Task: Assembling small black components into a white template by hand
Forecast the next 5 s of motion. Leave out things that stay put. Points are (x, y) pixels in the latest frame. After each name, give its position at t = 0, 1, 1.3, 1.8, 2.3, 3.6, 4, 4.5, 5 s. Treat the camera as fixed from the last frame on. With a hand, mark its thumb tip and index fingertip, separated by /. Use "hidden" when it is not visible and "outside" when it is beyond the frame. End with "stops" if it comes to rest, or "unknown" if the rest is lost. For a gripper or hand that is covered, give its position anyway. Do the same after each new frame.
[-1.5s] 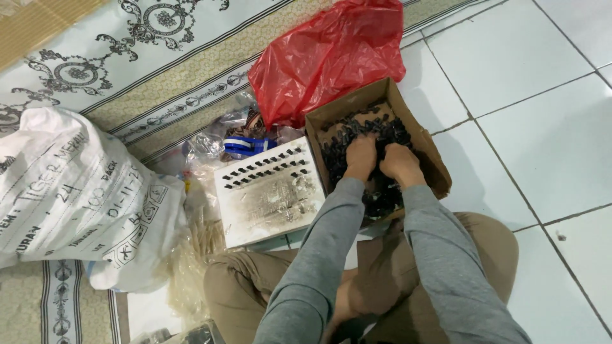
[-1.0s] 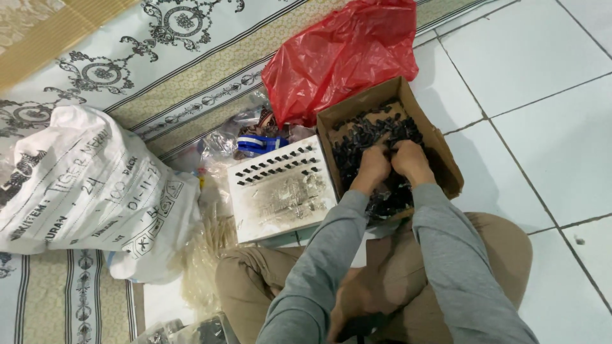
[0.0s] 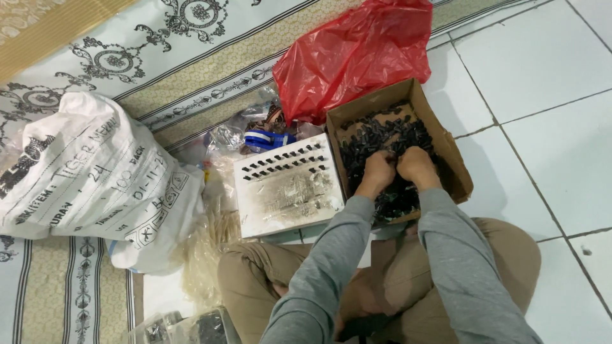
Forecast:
small black component: hidden (336, 174) (322, 177) (319, 178) (322, 180) (300, 169) stops
left hand: (394, 164)/(394, 156) (305, 191)/(309, 188) (306, 183)/(309, 178) (308, 182)/(308, 176) (308, 185)/(309, 178) (293, 191)/(289, 172) (298, 190)/(292, 173) (294, 188)/(283, 176) (302, 179)/(296, 172)
right hand: (400, 160)/(402, 165) (332, 176)/(330, 171) (320, 176)/(319, 174) (314, 178)/(312, 178) (320, 182)/(319, 180) (299, 174)/(297, 170) (297, 172)/(293, 167) (359, 164)/(359, 160) (371, 169)/(371, 163)

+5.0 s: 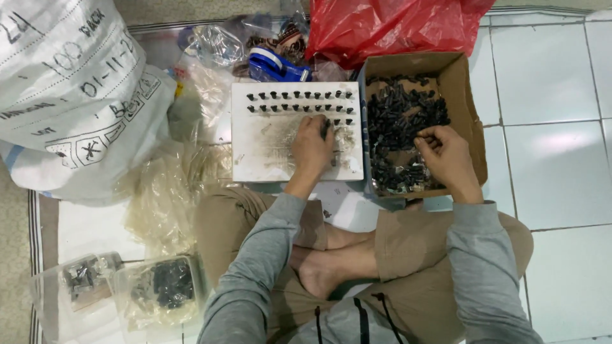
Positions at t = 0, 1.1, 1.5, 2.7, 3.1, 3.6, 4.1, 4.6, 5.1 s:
small black component: hidden hidden hidden hidden hidden hidden hidden (375, 147) (354, 152)
left hand: (333, 132)/(326, 121) (372, 150)/(374, 137) (400, 141)/(398, 137) (407, 134)/(406, 132) (394, 136)/(393, 132) (398, 141)/(399, 136) (420, 138)/(421, 132) (348, 164)/(350, 158) (352, 157)/(351, 150)
right hand: (420, 141)/(420, 135) (431, 147)/(430, 141) (444, 140)/(441, 133) (419, 149)/(413, 145) (424, 144)/(417, 144) (425, 144)/(420, 152) (433, 129)/(426, 129) (382, 148)/(377, 147) (360, 152)/(359, 150)

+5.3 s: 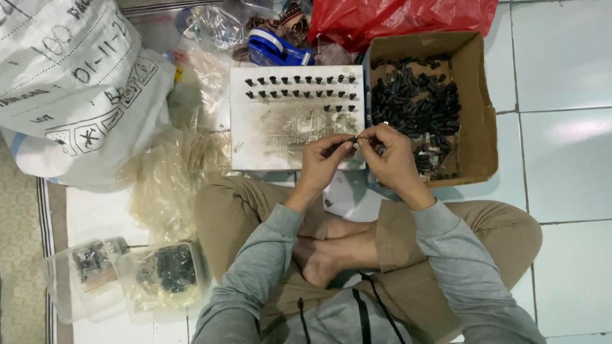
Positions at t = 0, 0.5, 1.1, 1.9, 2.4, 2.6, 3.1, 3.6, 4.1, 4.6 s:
small black component: (355, 140) (351, 139) (317, 109) (310, 108) (309, 106) (310, 103) (307, 113) stops
left hand: (356, 145)/(355, 137) (348, 142)/(351, 135) (316, 136)/(306, 112) (319, 135)/(306, 108) (311, 116)/(307, 111) (313, 110)/(310, 102) (314, 112)/(317, 107) (298, 115)/(297, 104) (305, 123)/(307, 105) (303, 122)/(303, 105)
right hand: (360, 141)/(359, 140) (359, 142)/(354, 141) (323, 112)/(323, 107) (321, 112)/(320, 102) (437, 128)/(442, 121) (426, 124)/(427, 117) (344, 118)/(341, 104) (314, 107)/(316, 102) (313, 112)/(319, 107) (313, 111)/(315, 100)

